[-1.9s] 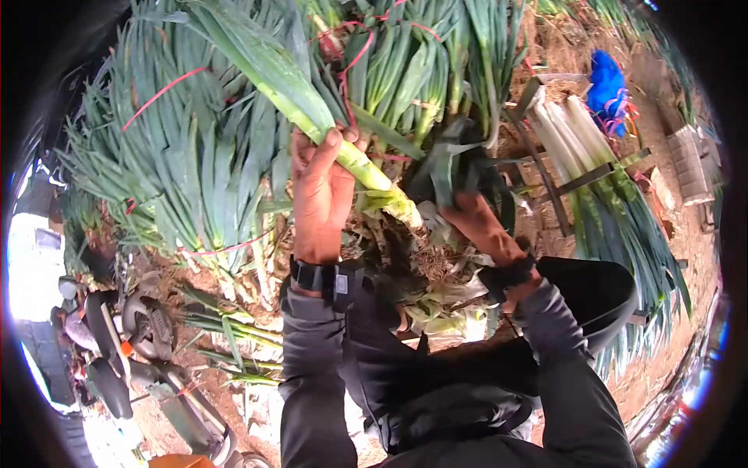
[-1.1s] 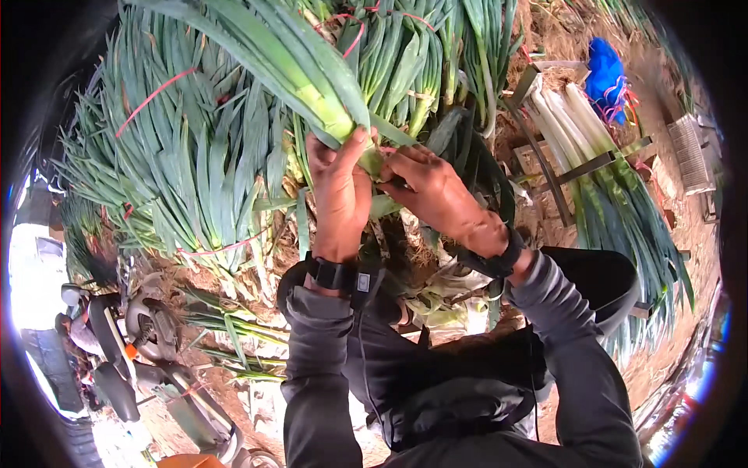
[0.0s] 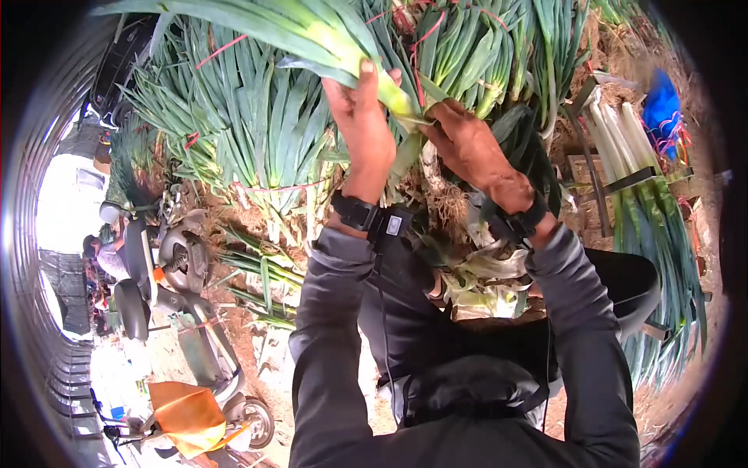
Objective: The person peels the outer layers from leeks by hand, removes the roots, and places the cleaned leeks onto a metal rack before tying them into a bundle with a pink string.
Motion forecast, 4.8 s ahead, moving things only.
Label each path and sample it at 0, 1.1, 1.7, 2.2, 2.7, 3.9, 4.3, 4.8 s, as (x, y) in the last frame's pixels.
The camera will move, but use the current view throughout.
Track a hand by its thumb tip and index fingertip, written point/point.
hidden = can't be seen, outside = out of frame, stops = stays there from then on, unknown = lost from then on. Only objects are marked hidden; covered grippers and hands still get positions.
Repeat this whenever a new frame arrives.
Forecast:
leek with curved white stalk: (365, 73) (345, 85) (314, 100) (333, 94) (298, 105) (309, 119) (307, 110) (328, 96)
left hand: (369, 65)/(349, 51) (350, 77)/(331, 70) (299, 90)/(295, 81) (332, 82)/(310, 80) (294, 80)/(286, 77) (298, 98)/(314, 95) (299, 90)/(312, 89) (328, 78)/(317, 81)
right hand: (426, 129)/(436, 120) (467, 239)/(454, 225) (417, 169)/(418, 139) (431, 193)/(418, 177) (490, 270)/(490, 256) (529, 246)/(532, 240) (464, 185)/(477, 162) (454, 194)/(452, 191)

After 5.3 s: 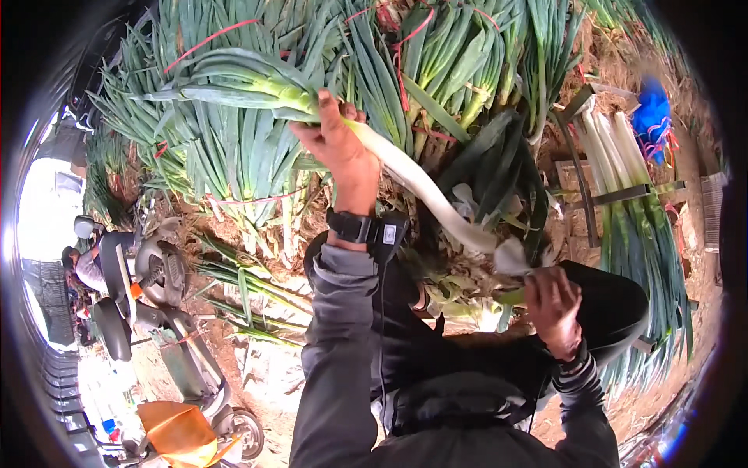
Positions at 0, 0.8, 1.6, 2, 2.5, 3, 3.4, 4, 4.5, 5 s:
leek with curved white stalk: (333, 117) (310, 111) (314, 116) (315, 122) (310, 121) (284, 130) (311, 127) (325, 115) (417, 104) (597, 129)
left hand: (315, 90)/(302, 100) (279, 107)/(277, 101) (283, 107)/(286, 98) (287, 109)/(284, 104) (270, 110)/(281, 102) (300, 108)/(319, 115) (311, 104)/(326, 119) (332, 99)/(348, 99) (424, 112)/(436, 108) (419, 120)/(445, 96)
right hand: (536, 282)/(541, 277) (438, 202)/(435, 182) (460, 240)/(470, 226) (511, 203)/(507, 197) (490, 240)/(486, 185) (455, 240)/(451, 239) (485, 288)/(486, 294) (547, 248)/(549, 221) (479, 144)/(462, 140) (573, 119)/(558, 125)

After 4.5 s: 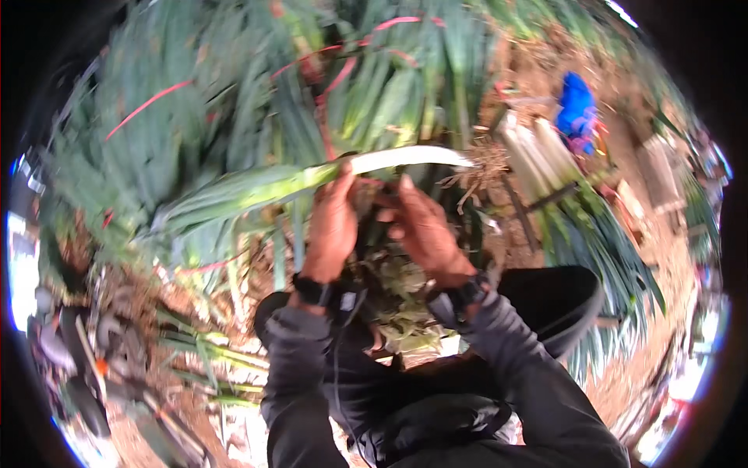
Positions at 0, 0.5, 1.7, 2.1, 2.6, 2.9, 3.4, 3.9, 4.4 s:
leek with curved white stalk: (327, 172) (496, 157) (597, 189) (584, 181) (570, 174) (572, 173) (603, 177) hidden hidden
leek with straight white stalk: hidden hidden hidden hidden hidden (339, 177) (339, 177) (296, 180) (333, 210)
left hand: (342, 170)/(353, 163) (337, 181)/(359, 151) (439, 247)/(450, 236) (429, 281)/(441, 264) (419, 292)/(434, 267) (405, 296)/(431, 266) (416, 264)/(425, 232) (287, 181)/(311, 177) (259, 184)/(266, 177)
right hand: (398, 189)/(382, 188) (483, 145)/(469, 155) (572, 201)/(575, 196) (569, 199)/(570, 187) (563, 192)/(559, 186) (568, 187)/(565, 179) (416, 194)/(414, 186) (319, 279)/(310, 267) (344, 249)/(348, 236)

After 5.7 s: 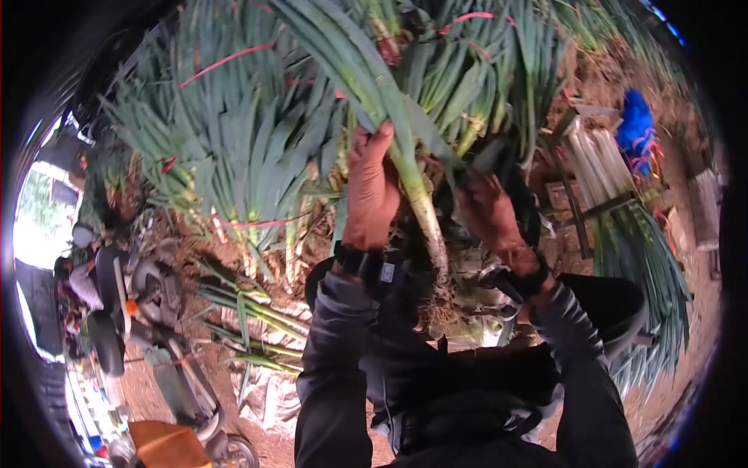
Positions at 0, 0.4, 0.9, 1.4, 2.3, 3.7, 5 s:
leek with straight white stalk: (395, 140) (465, 150) (422, 111) (383, 126) (411, 111) (572, 80) (444, 114)
pink string: (339, 95) outside outside (370, 128) (409, 170) (441, 158) hidden
left hand: (396, 125)/(397, 111) (438, 142)/(426, 126) (403, 119)/(388, 107) (397, 132)/(381, 121) (411, 124)/(387, 96) (482, 190)/(491, 173) (439, 123)/(438, 111)
right hand: (459, 198)/(472, 180) (460, 189)/(472, 167) (467, 188)/(465, 166) (461, 232)/(472, 210) (466, 227)/(471, 222) (566, 60)/(563, 44) (452, 165)/(458, 152)

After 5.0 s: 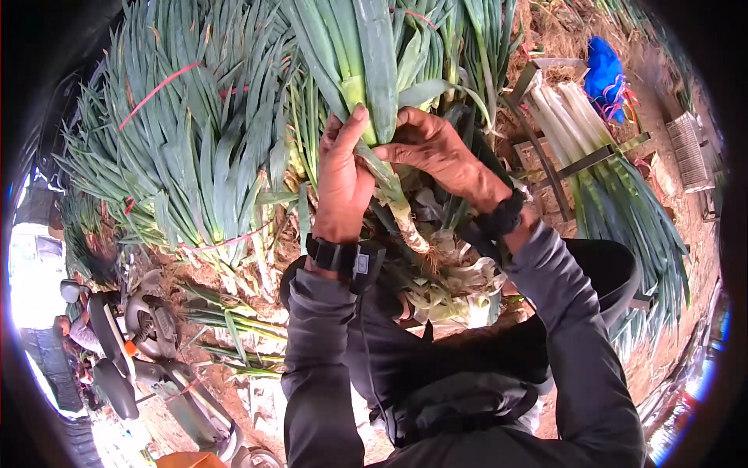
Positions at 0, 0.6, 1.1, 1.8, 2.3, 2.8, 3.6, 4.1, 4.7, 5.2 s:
leek with straight white stalk: (354, 103) (373, 111) (325, 112) (280, 125) (215, 142) (231, 145) (256, 128) (219, 161) (245, 141) (235, 128)
outer leek leaf: (380, 64) (400, 79) (490, 154) (471, 228) stops
left hand: (359, 112)/(358, 97) (373, 119)/(372, 102) (336, 116)/(323, 103) (284, 127)/(271, 114) (216, 138)/(210, 127) (220, 142)/(230, 123) (240, 123)/(250, 104) (192, 164)/(213, 130) (219, 148)/(247, 114) (236, 130)/(233, 112)
right hand: (383, 153)/(388, 138) (392, 164)/(397, 152) (461, 187)/(439, 174) (424, 251)/(407, 237) (388, 231)/(388, 187) (389, 210)/(384, 202) (391, 222)/(384, 198) (465, 229)/(460, 207) (442, 228)/(422, 229) (461, 209)/(466, 221)

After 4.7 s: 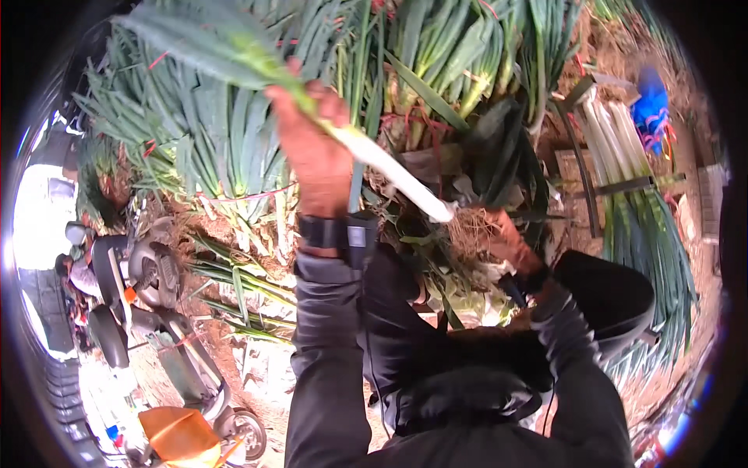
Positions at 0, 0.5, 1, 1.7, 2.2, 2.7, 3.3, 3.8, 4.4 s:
leek with straight white stalk: (294, 91) (287, 75) (286, 88) (441, 100) hidden (649, 186) (654, 198) (643, 186) hidden
left hand: (265, 94)/(301, 63) (290, 76)/(286, 59) (297, 81)/(285, 73) (436, 98)/(449, 95) (455, 110)/(455, 100) (527, 243)/(544, 234) (480, 260)/(500, 239) (468, 254)/(492, 235) (492, 278)/(518, 244)
right hand: (480, 218)/(459, 215) (498, 202)/(500, 215) (474, 164)/(473, 156) (481, 105)/(466, 98) unknown

